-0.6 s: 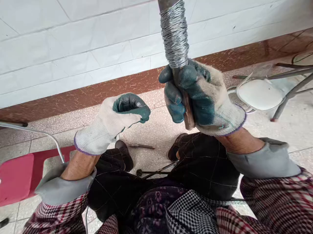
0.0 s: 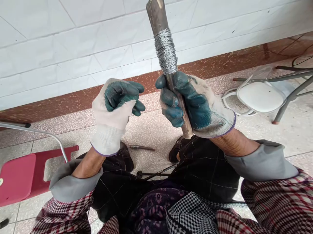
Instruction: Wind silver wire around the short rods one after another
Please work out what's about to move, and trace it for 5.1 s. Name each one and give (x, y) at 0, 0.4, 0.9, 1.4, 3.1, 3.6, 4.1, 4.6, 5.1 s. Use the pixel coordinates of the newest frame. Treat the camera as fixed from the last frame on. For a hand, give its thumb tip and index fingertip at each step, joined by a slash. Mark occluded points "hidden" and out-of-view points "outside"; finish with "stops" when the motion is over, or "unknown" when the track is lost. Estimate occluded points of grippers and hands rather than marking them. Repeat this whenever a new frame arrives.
wooden rod wound with silver wire: (169, 65) (166, 63) (169, 61) (160, 79) (163, 86) (163, 86) (165, 84) (166, 81) (161, 91)
left hand: (137, 98)/(132, 95) (139, 97)/(137, 95) (151, 106)/(148, 104) (146, 104)/(144, 104) unknown
right hand: (166, 75)/(158, 86) (166, 83)/(161, 91) (159, 88)/(159, 92) (150, 106)/(159, 99) (145, 106)/(158, 110) (147, 110)/(159, 110) (149, 112)/(161, 109) (149, 110)/(158, 108) (154, 109)/(162, 107)

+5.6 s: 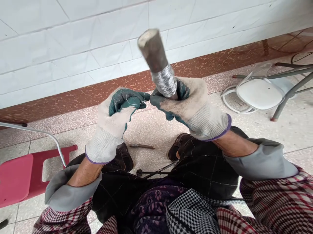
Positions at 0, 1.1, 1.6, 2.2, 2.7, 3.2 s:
wooden rod wound with silver wire: (165, 81) (168, 83) (167, 83) (162, 95) (172, 78) (172, 78)
left hand: (139, 104)/(139, 103) (148, 113)/(146, 98) (151, 107)/(144, 101) (135, 97)/(134, 102) (137, 112)/(133, 112) (144, 113)/(146, 113)
right hand: (149, 103)/(160, 103) (153, 104)/(157, 99) (148, 104)/(156, 101) (158, 104)/(153, 94) (155, 101)/(160, 103) (153, 97)/(163, 97)

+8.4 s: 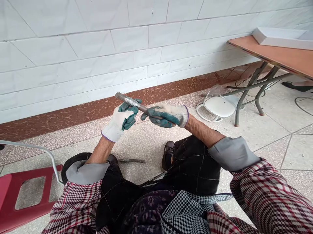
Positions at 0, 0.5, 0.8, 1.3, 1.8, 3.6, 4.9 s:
wooden rod wound with silver wire: (143, 109) (142, 109) (140, 110) (148, 111) hidden (151, 117) (154, 118)
left hand: (138, 114)/(140, 103) (140, 114)/(140, 107) (141, 111)/(135, 113) (139, 115)/(137, 117) (140, 128)/(142, 126) (145, 125)/(144, 124) (148, 130)/(149, 128)
right hand: (144, 114)/(142, 120) (142, 114)/(143, 117) (142, 115)/(146, 114) (145, 111)/(147, 117) unknown

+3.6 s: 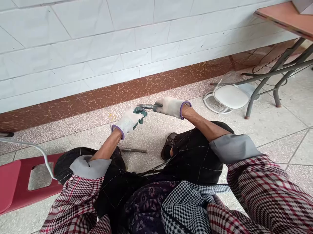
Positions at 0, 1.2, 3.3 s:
left hand: (146, 116)/(145, 114) (150, 121)/(151, 119) (145, 111)/(145, 110)

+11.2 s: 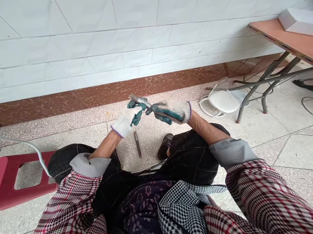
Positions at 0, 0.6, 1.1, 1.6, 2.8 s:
wooden rod wound with silver wire: (154, 109) (154, 97) (162, 92) hidden (151, 101)
left hand: (144, 107)/(142, 106) (145, 108)/(149, 108) (143, 113)/(146, 113) (146, 119)/(146, 116) (144, 109)/(146, 108)
right hand: (149, 109)/(150, 114) (153, 101)/(155, 103) (156, 97)/(155, 98) unknown

